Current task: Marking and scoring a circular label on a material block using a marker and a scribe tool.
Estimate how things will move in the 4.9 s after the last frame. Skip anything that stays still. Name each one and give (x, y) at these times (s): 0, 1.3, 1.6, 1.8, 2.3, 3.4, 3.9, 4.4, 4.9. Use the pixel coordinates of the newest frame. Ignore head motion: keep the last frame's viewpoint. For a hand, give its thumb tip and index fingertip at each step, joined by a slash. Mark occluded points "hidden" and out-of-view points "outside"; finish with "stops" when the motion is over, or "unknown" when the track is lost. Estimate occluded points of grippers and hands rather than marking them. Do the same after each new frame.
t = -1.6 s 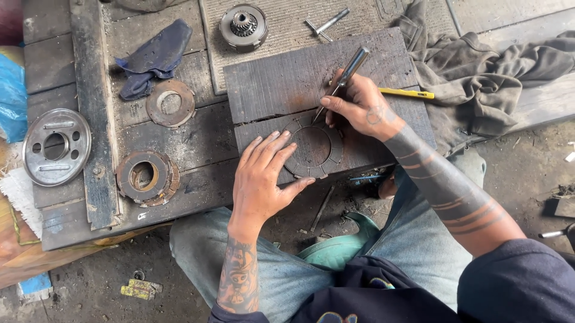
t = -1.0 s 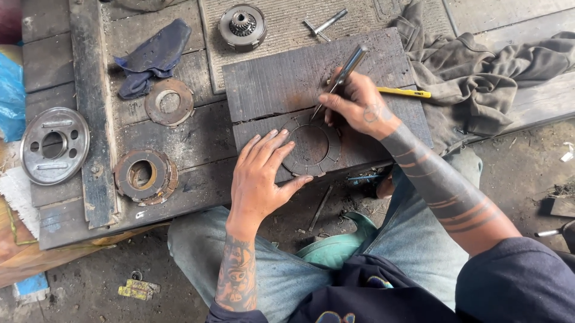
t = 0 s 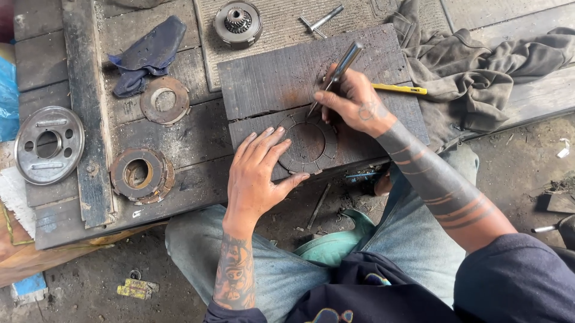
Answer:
dark-handled screwdriver: (335, 77) (342, 77) (343, 78) (342, 79) (343, 83) (339, 83) (342, 78) (341, 77) (349, 68)
dark grooved clutch plate ring: (305, 144) (304, 140) (305, 140) (304, 140) (304, 141) (303, 141) (308, 132) (308, 132) (307, 139)
right hand: (314, 94)/(321, 95) (318, 90)/(326, 92) (322, 93)/(336, 92) (322, 94)/(335, 93) (321, 99)/(333, 98) (315, 97)/(323, 99) (317, 91)/(324, 93) (318, 87)/(326, 88) (326, 82)/(339, 81)

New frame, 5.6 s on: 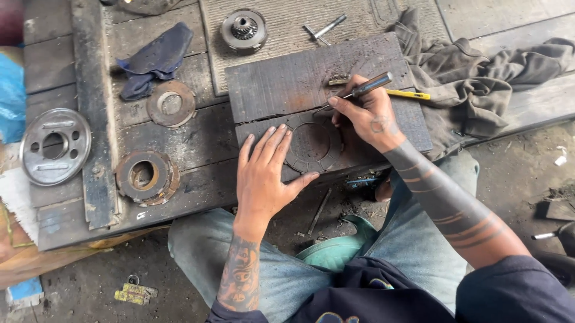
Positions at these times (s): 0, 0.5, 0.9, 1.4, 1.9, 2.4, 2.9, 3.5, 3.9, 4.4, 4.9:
right hand: (331, 100)/(340, 102) (332, 100)/(339, 102) (330, 103)/(339, 106) (329, 105)/(337, 107) (329, 105)/(337, 108) (329, 102)/(337, 106) (330, 100)/(336, 103) (328, 105)/(334, 106) (329, 100)/(337, 103) (339, 87)/(346, 94) (335, 95)/(343, 96)

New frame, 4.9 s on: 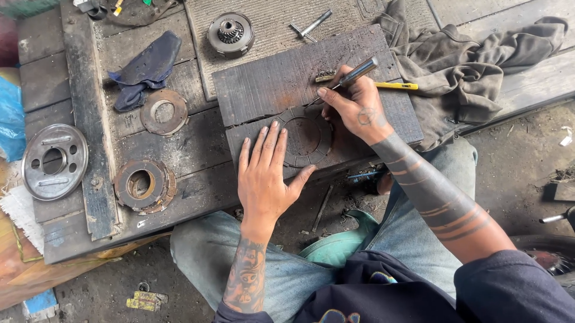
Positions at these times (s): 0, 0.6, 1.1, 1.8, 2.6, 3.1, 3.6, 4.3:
left hand: (316, 167)/(286, 130) (317, 167)/(286, 130) (312, 167)/(297, 148) (311, 165)/(296, 153) stops

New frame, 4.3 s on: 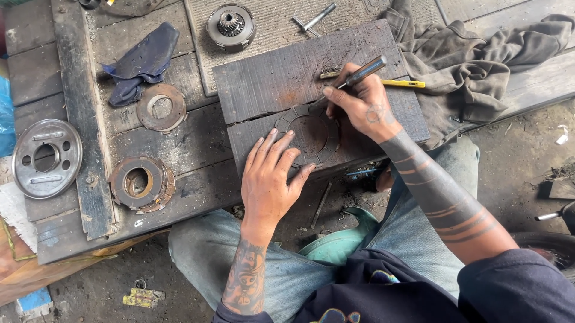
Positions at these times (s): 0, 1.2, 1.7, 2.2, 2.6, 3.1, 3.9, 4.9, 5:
dark-handled screwdriver: (347, 83) (369, 64) (340, 77) (340, 80) (338, 85) (337, 84) (337, 81) stops
right hand: (326, 90)/(333, 93) (345, 72)/(355, 71) (320, 94)/(330, 93) (318, 92)/(326, 95) (317, 98)/(325, 101) (317, 96)/(326, 99) (316, 94)/(325, 98) (312, 92)/(318, 94) (312, 91)/(317, 94)

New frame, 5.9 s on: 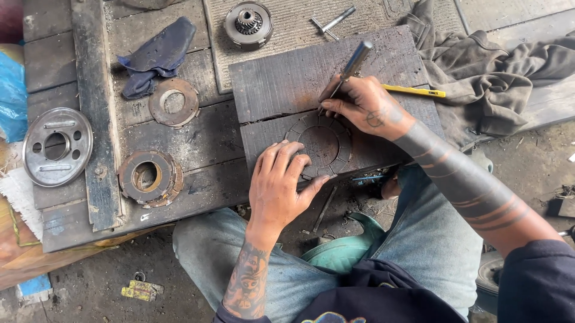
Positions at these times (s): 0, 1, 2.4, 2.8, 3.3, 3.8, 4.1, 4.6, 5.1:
dark-handled screwdriver: (344, 78) (344, 82) (365, 53) (363, 58) (350, 74) (350, 73) (348, 75) (351, 73) (354, 74)
left hand: (328, 175)/(307, 165) (327, 175)/(306, 166) (326, 173)/(304, 163) (331, 174)/(303, 138) (335, 176)/(304, 139) (333, 176)/(304, 139) (332, 176)/(304, 139) (333, 177)/(306, 141) (334, 176)/(307, 147)
right hand: (325, 103)/(326, 100) (323, 112)/(327, 113) (337, 78)/(338, 76) (336, 87)/(339, 79) (326, 104)/(332, 99) (324, 102)/(331, 98) (324, 105)/(331, 101) (326, 101)/(334, 98) (327, 101)/(332, 94)

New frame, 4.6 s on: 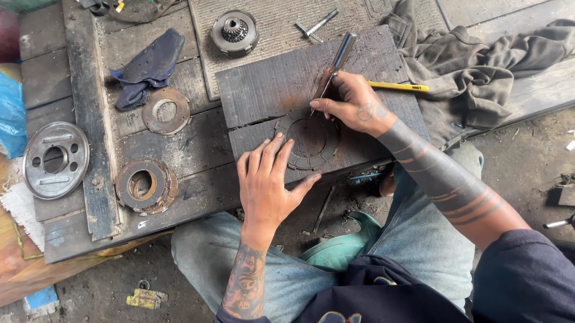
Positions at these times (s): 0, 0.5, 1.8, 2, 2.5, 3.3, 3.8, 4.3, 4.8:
dark-handled screwdriver: (332, 74) (335, 76) (334, 81) (335, 81) (336, 80) (334, 82) (333, 81) (332, 80) (347, 70)
right hand: (311, 103)/(318, 99) (311, 103)/(316, 96) (309, 101)/(312, 97) (310, 101)/(314, 97) (310, 101)/(314, 97) (308, 107)/(314, 100) (307, 101)/(312, 97) (311, 96)/(315, 93) (320, 94)/(323, 88)

